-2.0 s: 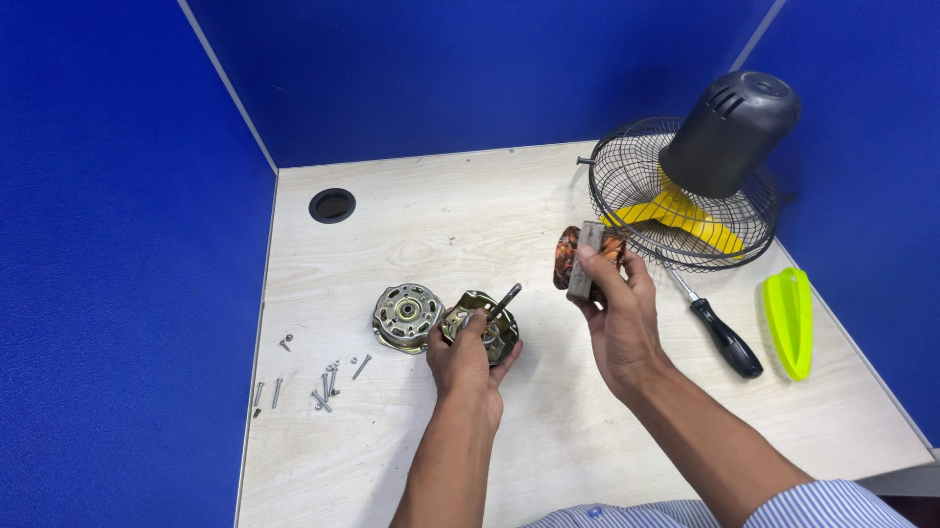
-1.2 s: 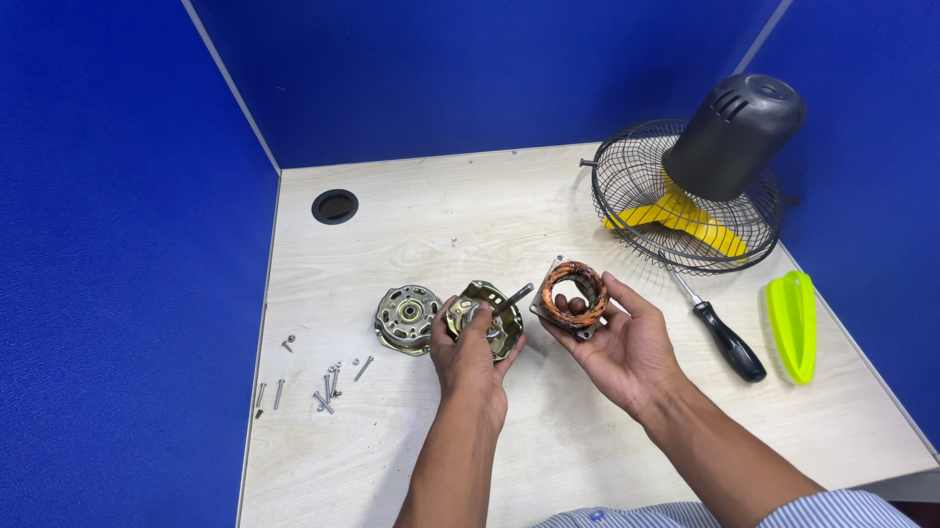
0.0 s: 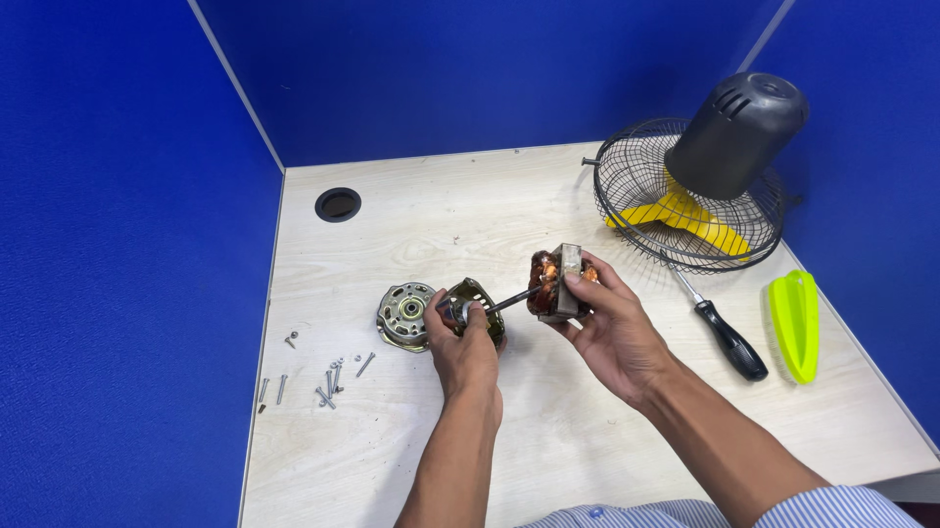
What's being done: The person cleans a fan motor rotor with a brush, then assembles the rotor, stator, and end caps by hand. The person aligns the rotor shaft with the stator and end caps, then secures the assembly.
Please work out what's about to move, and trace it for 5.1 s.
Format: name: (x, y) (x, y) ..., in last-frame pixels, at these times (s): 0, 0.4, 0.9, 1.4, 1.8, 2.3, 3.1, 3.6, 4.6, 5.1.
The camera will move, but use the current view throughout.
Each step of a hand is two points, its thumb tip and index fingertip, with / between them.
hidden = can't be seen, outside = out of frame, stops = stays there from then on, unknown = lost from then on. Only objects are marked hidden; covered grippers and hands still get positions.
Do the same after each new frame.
stator with copper windings: (561, 283) (528, 303) (529, 298) (532, 295) (534, 292) (511, 302) (487, 302) (501, 302) (527, 288) (529, 291)
rotor with steel shaft: (467, 312) (557, 297) (556, 299) (553, 292) (558, 293) (516, 295) (480, 298) (501, 302) (556, 300) (558, 305)
brass-coloured motor end cap: (474, 311) (491, 293) (500, 285) (500, 288) (496, 292) (470, 291) (508, 326) (500, 338) (492, 278) (494, 278)
left hand: (476, 309)/(447, 294) (478, 286)/(474, 284) (478, 285)/(486, 278) (479, 287)/(492, 279) (533, 277)/(486, 275) (488, 273)/(479, 274) (441, 290)/(487, 276) (458, 286)/(493, 276) (475, 282)/(486, 257) (481, 281)/(495, 261)
right hand: (569, 281)/(564, 251) (523, 321)/(551, 267) (520, 323)/(590, 251) (521, 321)/(587, 256) (525, 320)/(582, 255) (558, 292)/(554, 246) (554, 283)/(523, 281) (528, 336)/(518, 278) (513, 335)/(538, 273) (517, 340)/(540, 272)

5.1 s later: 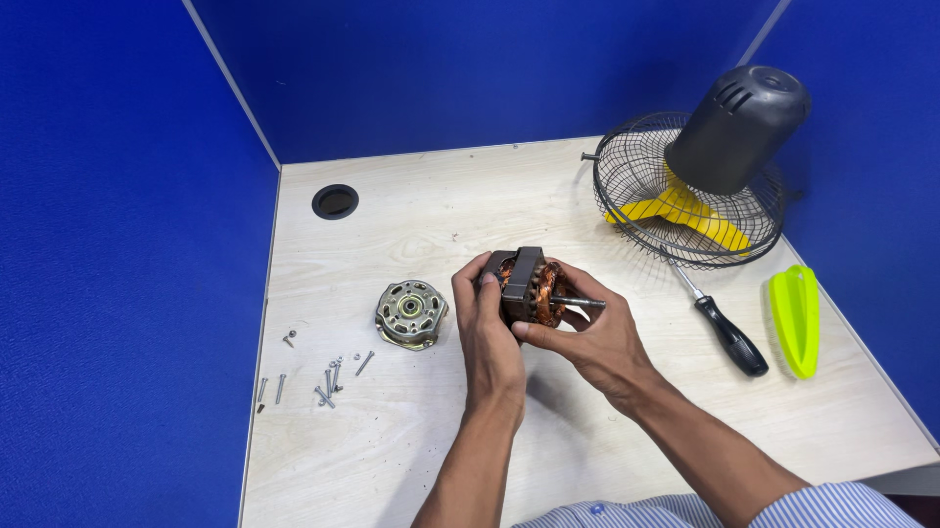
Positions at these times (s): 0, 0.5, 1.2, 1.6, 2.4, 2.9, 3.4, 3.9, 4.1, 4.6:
stator with copper windings: (530, 287) (530, 287) (534, 286) (535, 284) (542, 278) (517, 282) (516, 285) (504, 283) (508, 286) (528, 307)
rotor with steel shaft: (560, 301) (561, 302) (567, 302) (566, 300) (578, 310) (547, 289) (519, 280) (504, 279) (508, 282) (533, 310)
brass-coloured motor end cap: (495, 274) (496, 273) (500, 270) (502, 268) (515, 275) (483, 277) (513, 323) (505, 322) (506, 323) (505, 299)
left hand: (482, 277)/(496, 257) (482, 280)/(497, 255) (477, 276)/(496, 253) (484, 274)/(501, 251) (562, 281)/(503, 244) (509, 262)/(470, 257) (469, 271)/(492, 265) (455, 276)/(502, 264) (452, 270)/(499, 264) (494, 271)/(501, 273)
right hand: (519, 336)/(542, 268) (519, 338)/(537, 275) (527, 324)/(536, 274) (525, 323)/(537, 273) (537, 320)/(556, 260) (554, 300)/(572, 241) (561, 274)/(531, 284) (556, 279)/(530, 281) (554, 282)/(530, 276) (559, 265)/(533, 276)

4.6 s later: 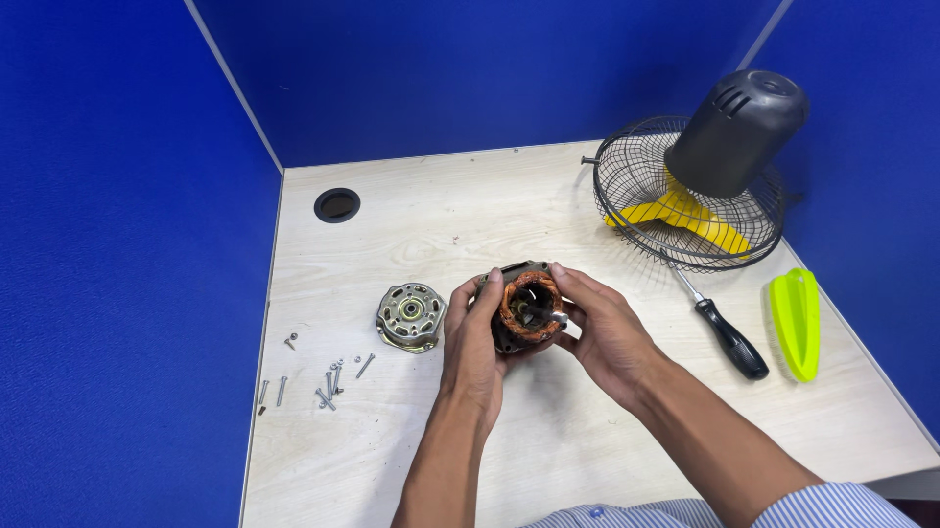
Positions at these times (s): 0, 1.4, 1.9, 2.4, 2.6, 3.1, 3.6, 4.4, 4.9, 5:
stator with copper windings: (527, 308) (468, 287) (412, 290) (421, 296) (427, 301) (441, 305) (447, 306) (452, 307) (462, 305) (462, 304)
rotor with steel shaft: (532, 311) (469, 284) (413, 285) (425, 290) (434, 296) (445, 299) (448, 298) (451, 303) (464, 299) (462, 297)
brass-coloured motor end cap: (504, 301) (468, 324) (419, 330) (424, 336) (415, 329) (428, 333) (432, 328) (436, 332) (449, 333) (449, 333)
left hand: (492, 273)/(500, 275) (422, 287)/(455, 278) (361, 295)/(405, 281) (368, 286)/(401, 277) (384, 286)/(405, 280) (400, 287)/(408, 288) (403, 293)/(410, 291) (407, 292)/(414, 302) (419, 290)/(417, 292) (419, 292)/(417, 292)
right hand: (558, 266)/(532, 277) (510, 322)/(495, 312) (453, 364)/(456, 355) (464, 291)/(468, 277) (446, 301)/(453, 283) (457, 293)/(455, 294) (471, 277)/(468, 279) (470, 284)/(468, 276) (484, 278)/(485, 270) (485, 278)/(484, 267)

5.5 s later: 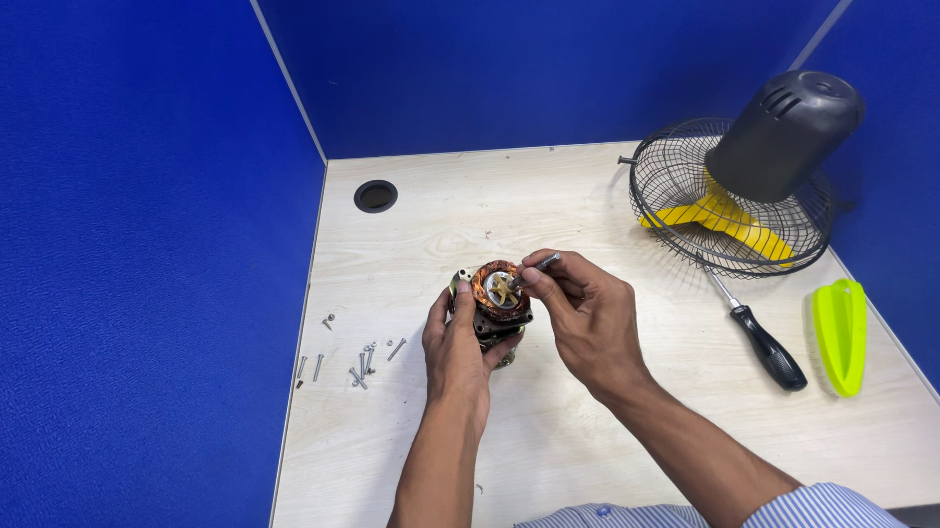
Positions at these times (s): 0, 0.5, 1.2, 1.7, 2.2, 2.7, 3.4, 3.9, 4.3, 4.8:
stator with copper windings: (499, 298) (505, 296) (507, 295) (499, 300) (488, 298) (453, 286) (463, 290) (464, 293) stops
rotor with steel shaft: (502, 290) (507, 291) (510, 288) (500, 296) (487, 294) (451, 283) (469, 285) (495, 287) stops
brass-coloured motor end cap: (486, 324) (492, 323) (493, 324) (501, 334) (495, 332) (462, 319) (443, 309) (431, 298) stops
vented metal end cap with bearing: (504, 358) hidden hidden hidden hidden (496, 342) (551, 274) (550, 279) (547, 281) (543, 287)
left hand: (460, 279)/(455, 291) (470, 276)/(467, 288) (472, 277)/(470, 277) (463, 274)/(495, 278) (446, 281)/(480, 278) (413, 281)/(440, 272) (446, 280)/(420, 285) (478, 278)/(423, 278) stops
right hand: (527, 277)/(520, 266) (524, 285)/(520, 278) (518, 297)/(522, 281) (520, 292)/(526, 253) (555, 285)/(547, 265) (490, 375)/(498, 299) (571, 261)/(553, 255) (581, 257)/(540, 264) (572, 264)/(543, 261) (539, 289)/(549, 245)

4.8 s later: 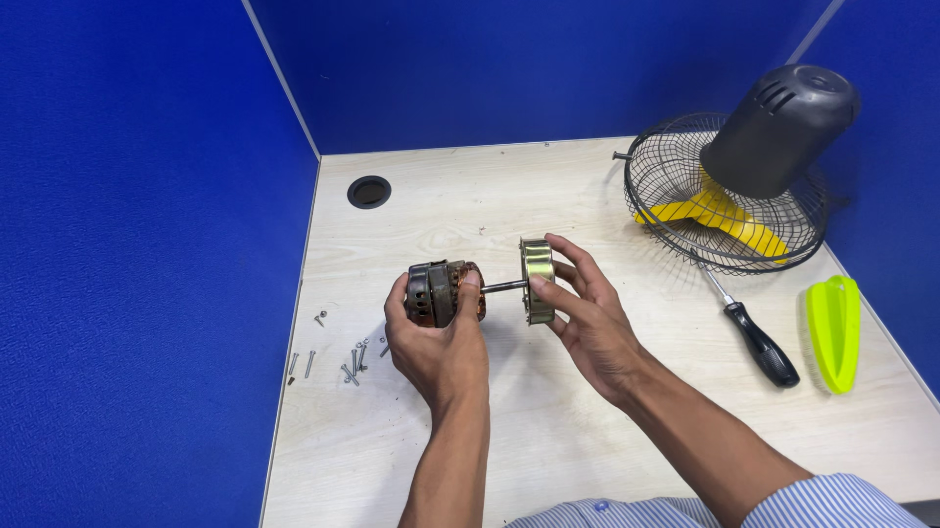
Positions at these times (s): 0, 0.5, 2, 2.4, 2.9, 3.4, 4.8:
stator with copper windings: (454, 292) (453, 300) (478, 293) (504, 299) (533, 305) (548, 282) (647, 308)
rotor with steel shaft: (491, 289) (484, 294) (478, 290) (501, 296) (539, 303) (482, 315) (494, 308)
brass-coloured motor end cap: (420, 295) (418, 304) (446, 302) (466, 304) (490, 301) (471, 314) (478, 309)
vented metal end cap with bearing: (538, 282) (530, 281) (564, 321) (578, 324) stops
left hand: (474, 278)/(413, 280) (470, 284)/(410, 292) (457, 277)/(428, 292) (479, 277)/(456, 293) (487, 296)/(483, 294) (454, 304)/(444, 301) (473, 308)/(447, 300)
right hand: (535, 284)/(545, 240) (518, 307)/(537, 243) (537, 354)/(568, 293) (505, 335)/(528, 251) (506, 347)/(523, 282) (521, 317)/(546, 254) (613, 335)/(660, 284)

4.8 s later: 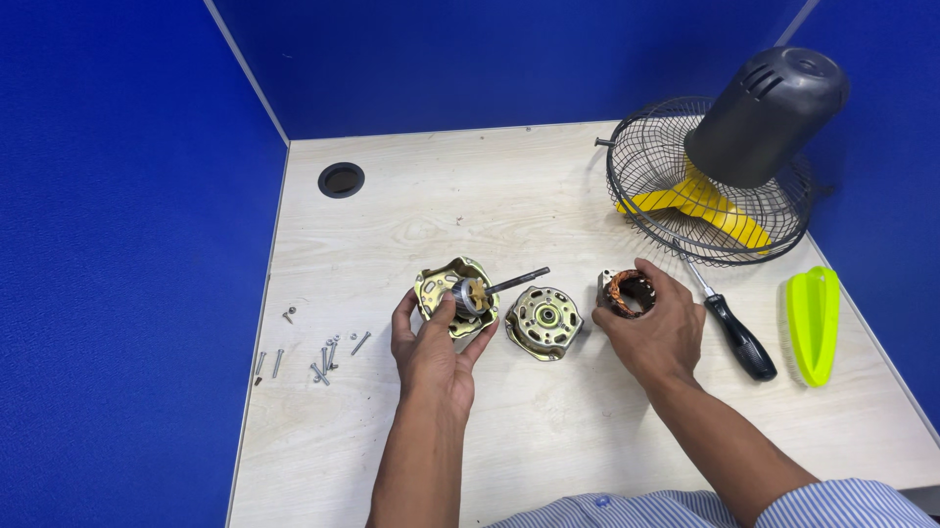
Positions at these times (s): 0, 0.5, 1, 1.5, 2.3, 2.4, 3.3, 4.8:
rotor with steel shaft: (472, 296) (496, 297) (562, 274) (580, 274) (606, 275) (610, 272) (551, 265) (545, 252)
brass-coloured motor end cap: (455, 298) (478, 295) (450, 294) (446, 305) (435, 307) stops
vented metal end cap with bearing: (543, 320) (543, 320) (543, 320) (543, 320) (589, 312) (585, 305) (545, 282) (472, 276)
left hand: (450, 297)/(423, 289) (467, 288)/(448, 276) (445, 300)/(427, 276) (438, 313)/(414, 288) (573, 357)/(552, 284) (575, 346)/(545, 281) (497, 264)/(529, 262) (453, 258)/(492, 258)
right hand: (594, 321)/(640, 270) (523, 289)/(524, 274) (600, 250)/(598, 245) (621, 249)/(620, 248) (653, 250)/(652, 246) (659, 246)/(657, 243) (596, 229)/(589, 226) (547, 262)/(576, 220)

